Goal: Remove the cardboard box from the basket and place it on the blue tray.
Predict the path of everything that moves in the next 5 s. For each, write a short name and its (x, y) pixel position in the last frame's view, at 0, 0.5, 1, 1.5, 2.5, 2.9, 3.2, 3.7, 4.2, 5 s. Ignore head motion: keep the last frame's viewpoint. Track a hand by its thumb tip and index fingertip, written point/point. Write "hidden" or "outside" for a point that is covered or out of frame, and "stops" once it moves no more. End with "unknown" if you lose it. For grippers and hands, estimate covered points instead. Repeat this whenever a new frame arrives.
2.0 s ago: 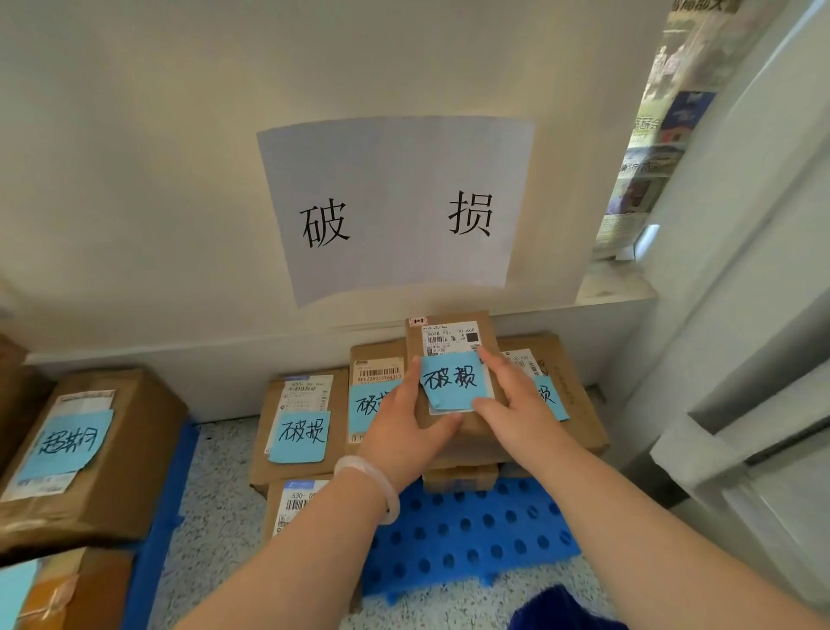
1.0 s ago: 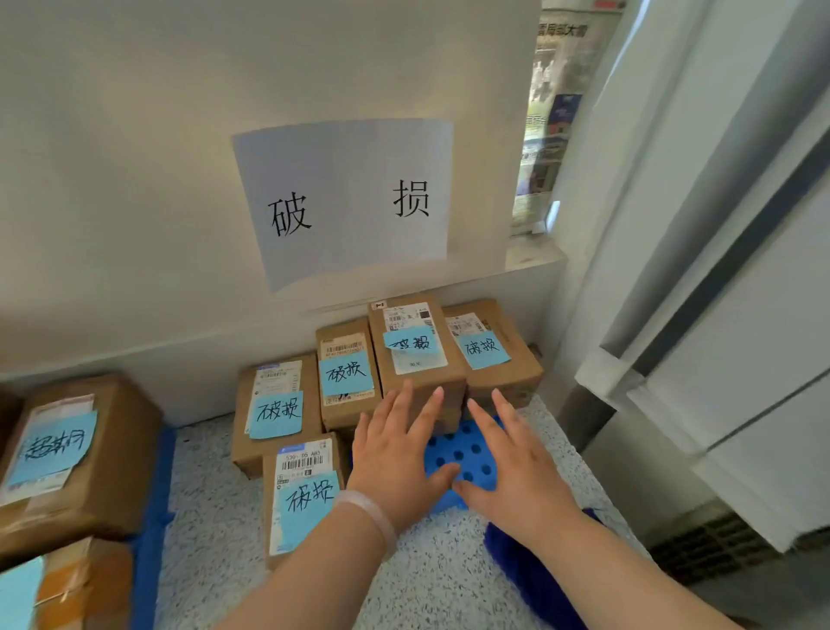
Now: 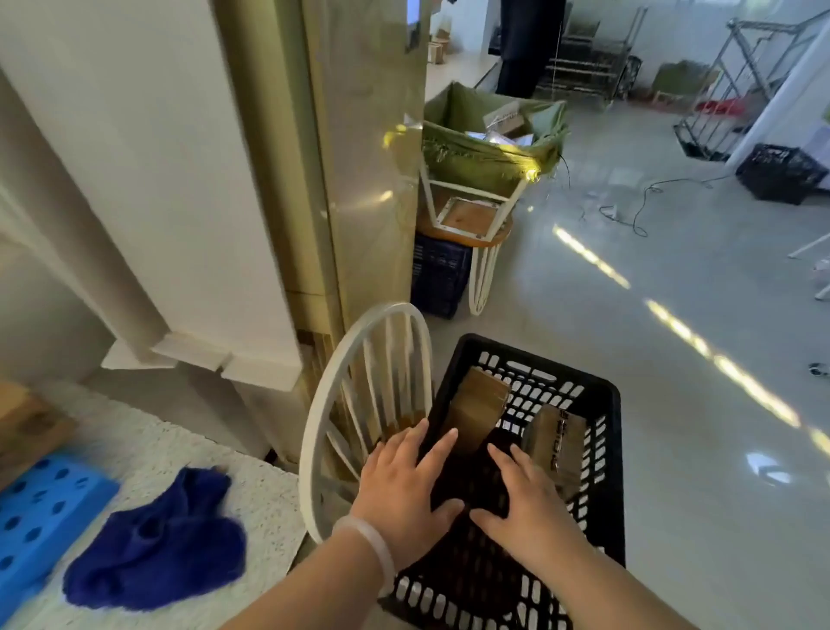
long taped cardboard box: (475, 408) (475, 408) (485, 405) (499, 397) (550, 414) (553, 400) (540, 392) (491, 367) (255, 459) outside
left hand: (465, 492)/(455, 417) (509, 438)/(488, 398) (494, 415)/(467, 386) (534, 404)/(486, 369) (547, 365)/(535, 337) (572, 393)/(505, 335) (562, 422)/(500, 353) (493, 417)/(408, 364) (178, 501)/(89, 451) outside
right hand: (468, 505)/(491, 436) (515, 444)/(530, 409) (490, 419)/(494, 406) (522, 405)/(514, 388) (557, 378)/(567, 348) (579, 361)/(573, 367) (579, 368)/(565, 369) (527, 357)/(524, 354) (285, 455)/(323, 392) outside

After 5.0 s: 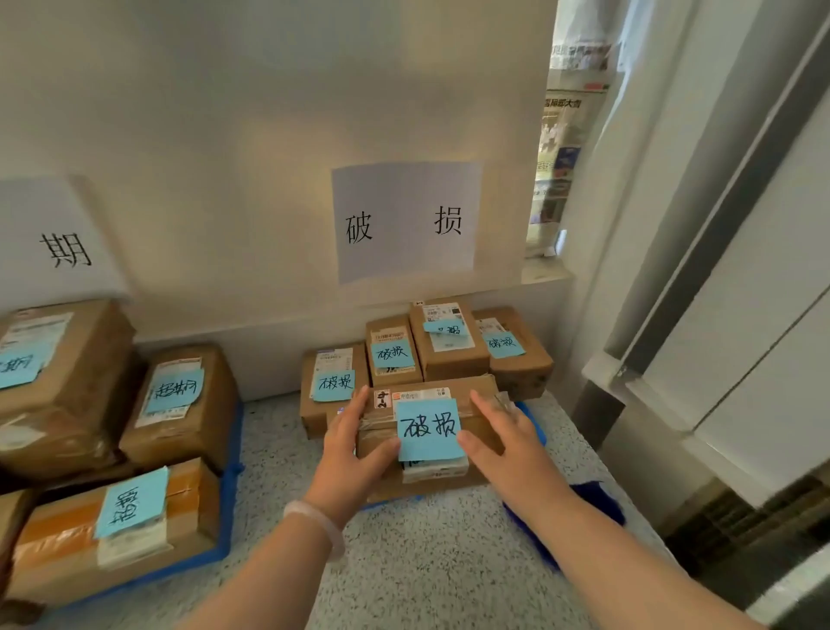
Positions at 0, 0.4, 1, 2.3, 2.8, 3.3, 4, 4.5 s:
long taped cardboard box: (431, 435) (423, 434) (471, 449) (443, 432) stops
left hand: (406, 440)/(374, 383) (393, 444)/(353, 382) (454, 435)/(412, 390) (455, 477)/(437, 424) (502, 501)/(493, 435) outside/(740, 572) outside outside
right hand: (458, 428)/(470, 384) (435, 431)/(444, 383) (490, 439)/(494, 397) (464, 488)/(463, 424) (489, 523)/(499, 454) outside/(734, 570) outside outside

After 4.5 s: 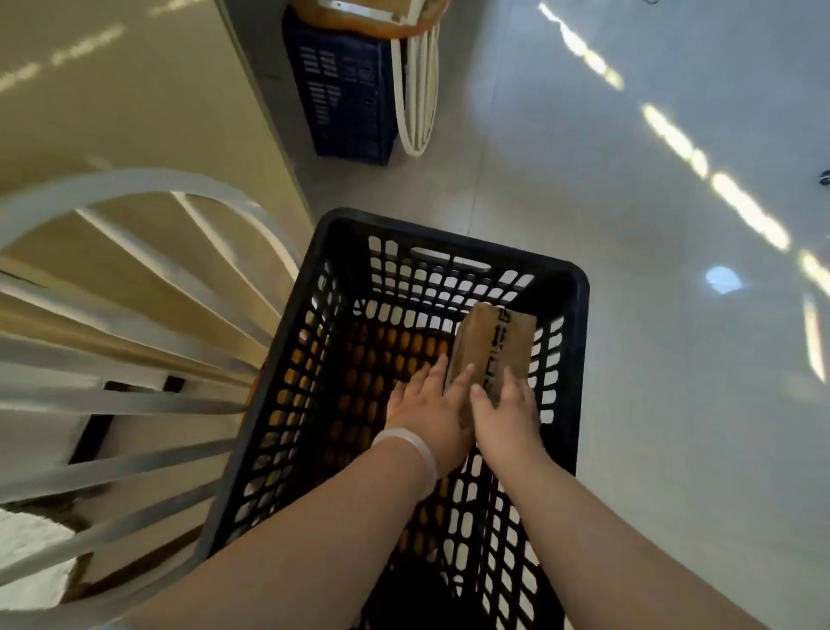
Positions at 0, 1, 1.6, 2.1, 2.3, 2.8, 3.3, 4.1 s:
cardboard box with black printing: (493, 357) (406, 342) (356, 328) (346, 349) (340, 329) (299, 468) (315, 547) outside
left hand: (473, 419)/(471, 357) (412, 407)/(344, 330) (272, 489)/(209, 318) (158, 567)/(147, 365) (78, 588)/(12, 346) (190, 592)/(104, 356) outside/(179, 386) unknown
right hand: (476, 382)/(509, 360) (418, 382)/(422, 348) (366, 422)/(443, 307) (344, 419)/(389, 356) (349, 395)/(404, 342) (284, 497)/(401, 266) outside/(266, 424) outside

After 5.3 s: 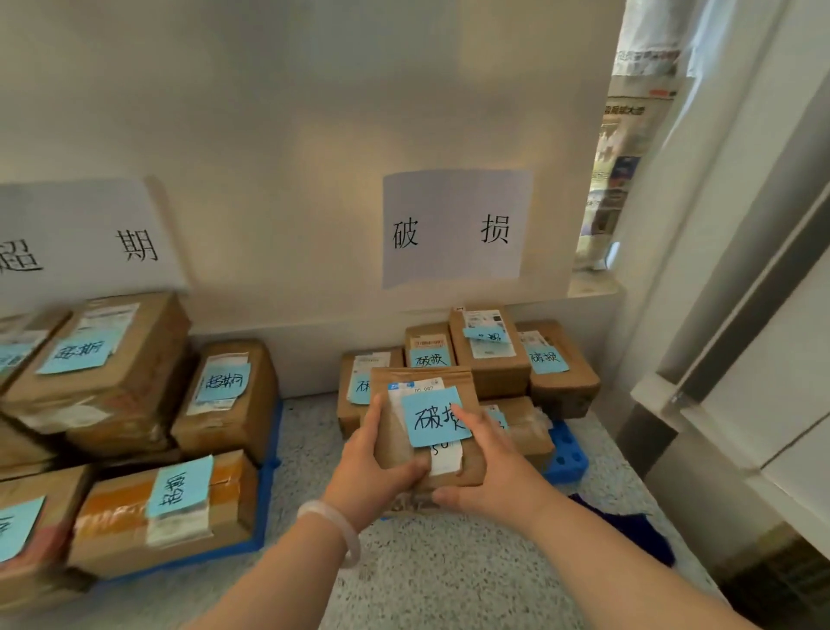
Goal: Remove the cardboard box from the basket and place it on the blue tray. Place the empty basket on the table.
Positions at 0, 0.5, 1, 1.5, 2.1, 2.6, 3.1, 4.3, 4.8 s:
cardboard box with black printing: (425, 426) (408, 422) (409, 425) (400, 421) stops
left hand: (430, 458)/(376, 390) (403, 436)/(362, 386) (404, 439)/(359, 389) (523, 554)/(488, 455) outside outside outside outside outside
right hand: (430, 496)/(452, 401) (407, 467)/(426, 391) (413, 481)/(434, 395) (522, 607)/(545, 486) outside outside outside outside outside

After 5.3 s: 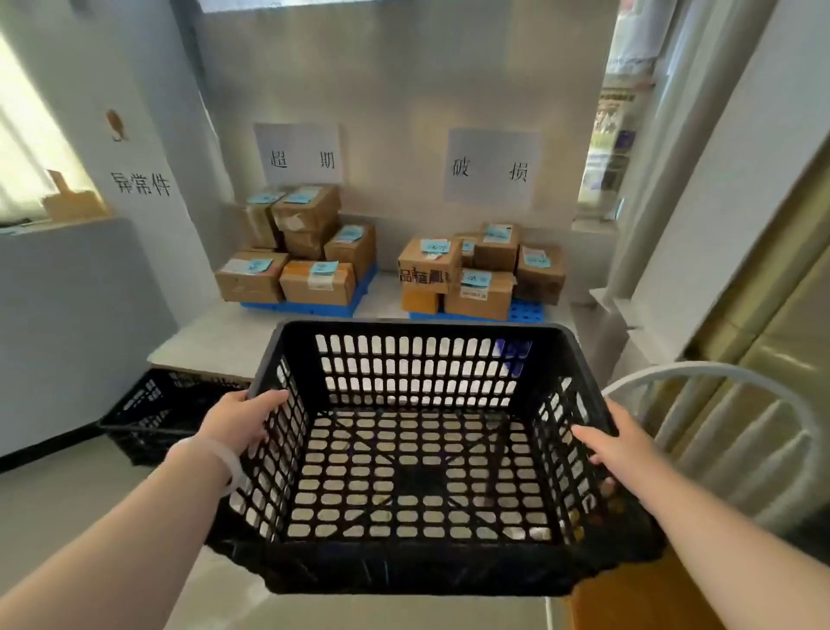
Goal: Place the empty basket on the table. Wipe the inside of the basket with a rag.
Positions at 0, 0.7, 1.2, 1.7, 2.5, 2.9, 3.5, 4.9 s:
black plastic basket: (421, 457) (380, 364) (359, 344) (350, 332) (355, 320) stops
dark blue rag: (511, 353) (511, 353) (511, 353) (511, 353) (511, 353) (528, 350) (508, 327) (328, 269)
left hand: (287, 388)/(272, 400) (282, 306)/(265, 301) (274, 287)/(260, 282) (279, 280)/(272, 272) (412, 304)/(404, 279) (421, 296)/(407, 282) (419, 309)/(408, 290) (288, 250)/(288, 241)
right hand: (572, 424)/(590, 397) (477, 325)/(514, 311) (444, 311)/(480, 296) (431, 305)/(471, 290) (491, 326)/(515, 315) (503, 354)/(518, 332) (507, 313)/(510, 310) (302, 292)/(309, 260)

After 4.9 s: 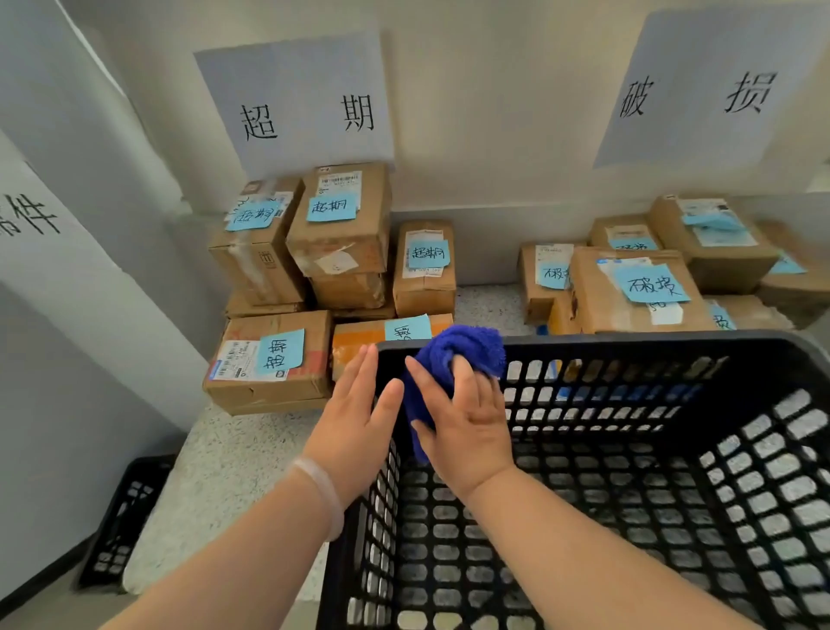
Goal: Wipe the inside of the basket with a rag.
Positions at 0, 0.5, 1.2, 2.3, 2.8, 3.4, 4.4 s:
dark blue rag: (454, 370) (512, 387) (728, 377) (458, 420) (572, 416) (617, 414) (479, 447)
left hand: (394, 379)/(373, 339) (398, 383)/(377, 342) (410, 390)/(389, 345) (411, 387)/(383, 338) (415, 388)/(388, 343) (431, 399)/(397, 340) (421, 396)/(390, 342)
right hand: (419, 434)/(419, 364) (531, 417)/(523, 388) (721, 348)/(742, 370) (458, 410)/(464, 408) (600, 401)/(610, 399) (594, 417)/(612, 418) (519, 436)/(514, 425)

